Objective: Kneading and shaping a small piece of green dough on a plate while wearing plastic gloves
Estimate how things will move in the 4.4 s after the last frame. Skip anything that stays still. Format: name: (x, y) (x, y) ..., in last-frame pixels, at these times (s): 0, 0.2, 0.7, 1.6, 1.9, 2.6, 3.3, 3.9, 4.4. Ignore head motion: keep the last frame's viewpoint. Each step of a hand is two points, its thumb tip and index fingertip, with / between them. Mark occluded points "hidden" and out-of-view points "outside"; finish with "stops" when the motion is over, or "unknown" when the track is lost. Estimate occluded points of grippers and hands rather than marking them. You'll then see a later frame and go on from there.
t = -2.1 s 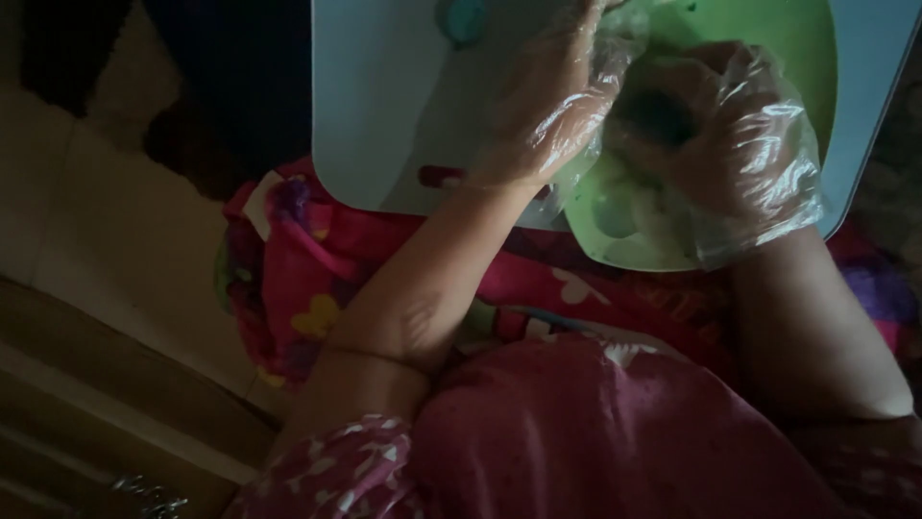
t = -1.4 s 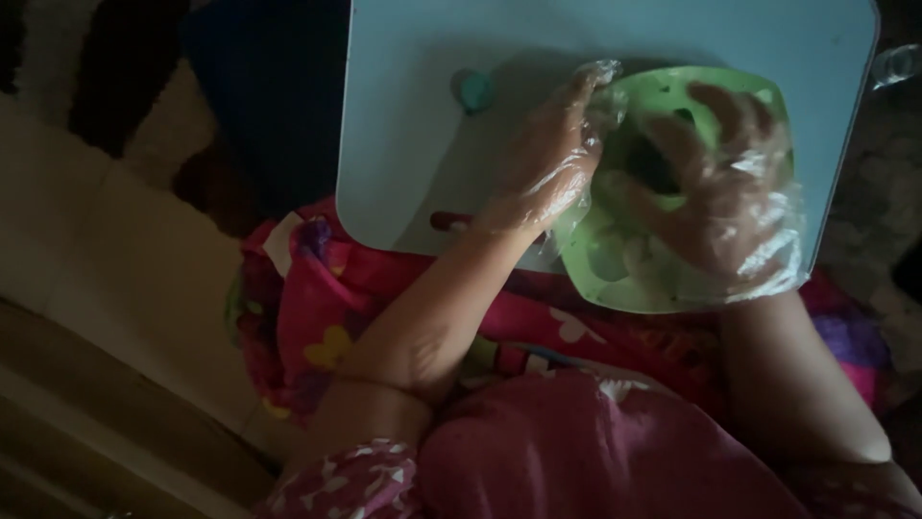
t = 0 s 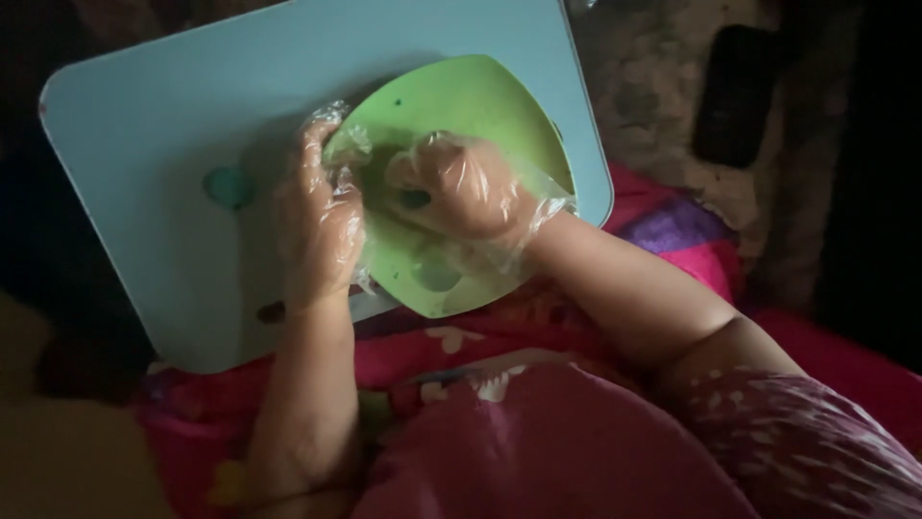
small lump of dark green dough: (418, 198) (437, 190) (419, 209) (428, 203) (437, 192) (408, 200) (428, 189) (401, 210) (400, 202)
right hand: (395, 217)/(399, 185) (398, 199)/(413, 178) (399, 217)/(400, 181) (390, 224)/(403, 179) (416, 213)/(434, 165) (380, 230)/(366, 162) (410, 214)/(411, 170) (372, 247)/(353, 167) (374, 225)/(349, 164)

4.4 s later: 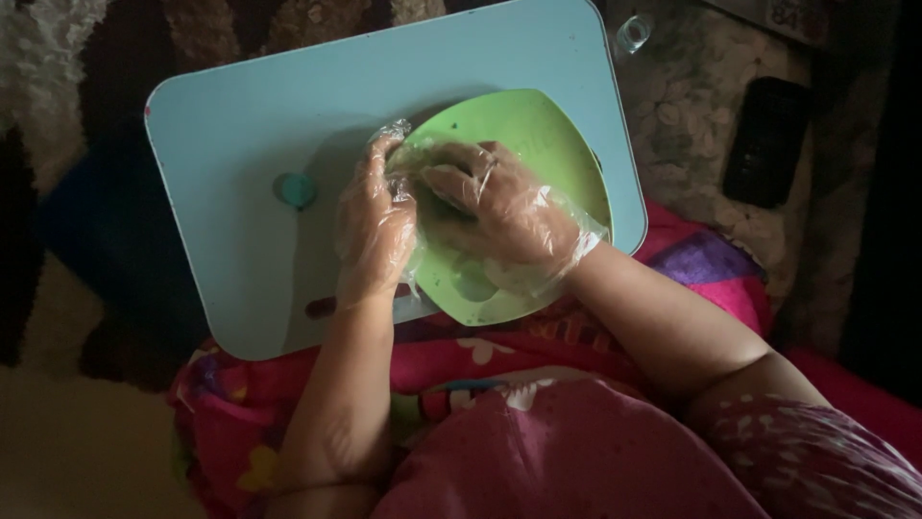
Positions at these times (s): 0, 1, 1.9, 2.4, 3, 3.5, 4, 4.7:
right hand: (429, 229)/(414, 171) (444, 204)/(427, 172) (431, 210)/(414, 181) (437, 211)/(431, 186) (460, 210)/(440, 183) (459, 221)/(441, 171) (464, 219)/(438, 175) (460, 214)/(440, 179)

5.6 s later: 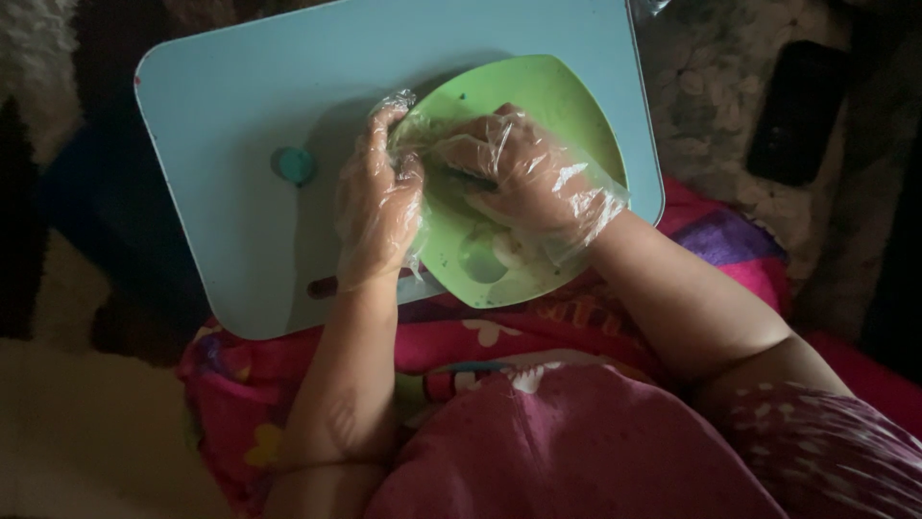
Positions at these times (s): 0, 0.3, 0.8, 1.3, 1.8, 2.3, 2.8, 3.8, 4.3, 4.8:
small lump of dark green dough: (474, 177) (474, 177) (489, 160) (482, 193) (473, 200) (472, 178) (503, 167) (483, 195) (508, 123) (483, 183)
right hand: (458, 191)/(442, 150) (465, 196)/(443, 156) (474, 172)/(448, 126) (463, 198)/(440, 156) (449, 198)/(454, 161) (441, 199)/(456, 169) (452, 172)/(455, 149) (475, 187)/(490, 168) (482, 127)/(473, 91) (449, 206)/(441, 156)

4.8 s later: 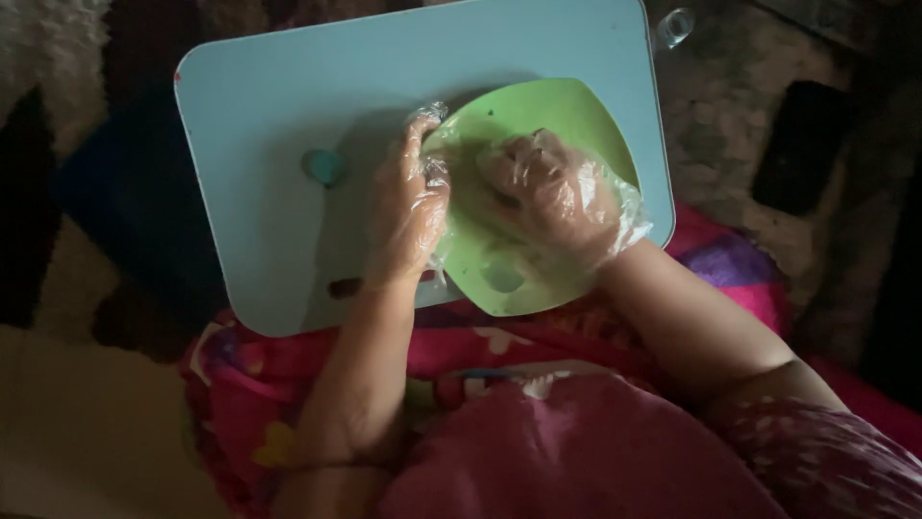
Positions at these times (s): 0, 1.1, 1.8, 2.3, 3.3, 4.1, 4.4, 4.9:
small lump of dark green dough: (510, 195) (506, 197) (510, 208) (542, 196) (500, 182) (514, 200) (498, 208) (495, 202)
right hand: (476, 214)/(472, 167) (461, 207)/(462, 154) (465, 199)/(478, 183) (512, 188)/(502, 183) (502, 172)/(515, 153) (475, 200)/(476, 173) (470, 208)/(472, 169) (482, 205)/(500, 189)

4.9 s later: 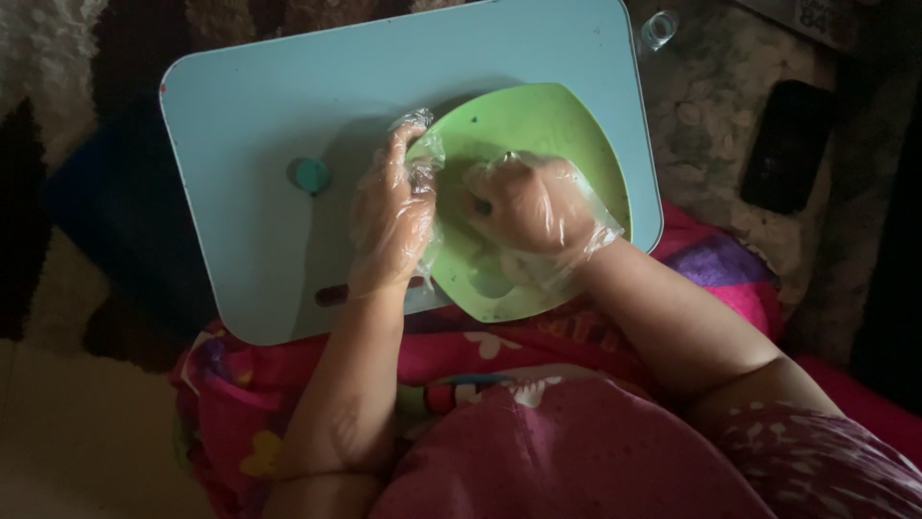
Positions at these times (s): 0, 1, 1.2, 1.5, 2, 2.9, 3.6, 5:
small lump of dark green dough: (484, 206) (486, 203) (486, 203) (487, 203) (487, 204) (487, 203) (505, 184) (510, 203)
right hand: (471, 209)/(489, 193) (464, 206)/(487, 200) (460, 205)/(485, 200) (463, 202)/(487, 198) (462, 199)/(495, 197) (450, 194)/(504, 203) (477, 202)/(464, 177) (477, 199)/(488, 190)

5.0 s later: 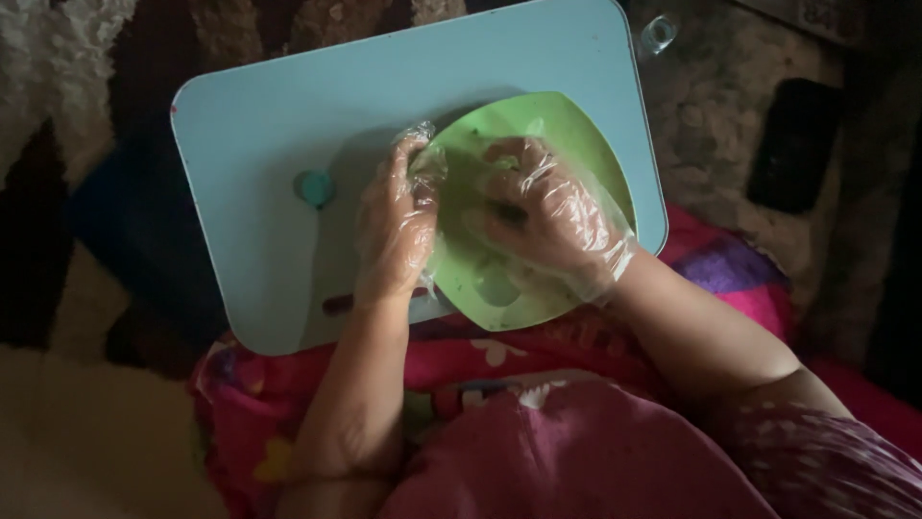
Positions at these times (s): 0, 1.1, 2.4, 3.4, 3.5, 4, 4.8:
small lump of dark green dough: (510, 212) (521, 191) (487, 170) (494, 190) (506, 182) (494, 205) (490, 208)
right hand: (476, 209)/(488, 200) (483, 210)/(491, 200) (464, 228)/(468, 187) (479, 205)/(474, 169) (484, 191)/(481, 155) (469, 218)/(462, 163) (474, 223)/(468, 193)

